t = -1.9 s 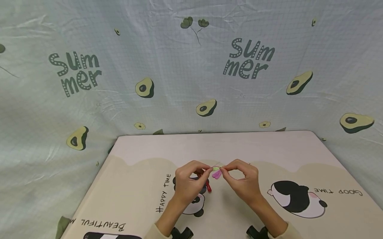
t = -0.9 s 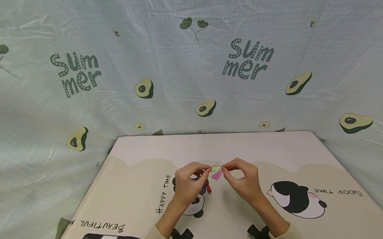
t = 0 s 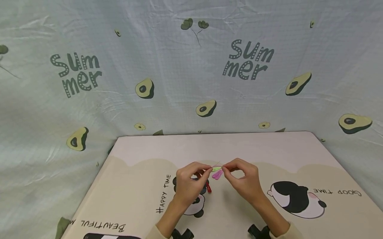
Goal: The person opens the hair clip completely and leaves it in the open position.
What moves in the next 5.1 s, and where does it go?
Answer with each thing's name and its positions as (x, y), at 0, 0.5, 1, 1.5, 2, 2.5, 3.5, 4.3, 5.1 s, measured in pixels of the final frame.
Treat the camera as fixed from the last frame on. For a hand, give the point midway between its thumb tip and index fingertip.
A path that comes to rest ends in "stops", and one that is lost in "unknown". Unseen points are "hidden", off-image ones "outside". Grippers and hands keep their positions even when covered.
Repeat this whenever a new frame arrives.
pink snap hair clip: (217, 166) (216, 165) (233, 160) (249, 165) (252, 170) (251, 172) stops
right hand: (220, 169) (220, 168) (237, 164) (253, 168) (254, 173) (254, 176) (256, 177) (248, 166) (218, 179)

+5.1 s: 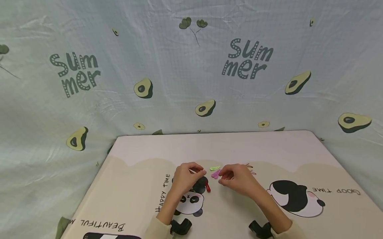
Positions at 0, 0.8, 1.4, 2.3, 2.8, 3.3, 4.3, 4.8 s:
red snap hair clip: (208, 188) (207, 187) (208, 187) (208, 186) (208, 184) (210, 175) (214, 168) (214, 167)
left hand: (202, 171) (203, 180) (203, 182) (201, 183) (200, 181) (200, 175) (206, 167) (206, 167)
right hand: (218, 179) (207, 191) (208, 192) (209, 191) (209, 187) (210, 177) (215, 171) (216, 171)

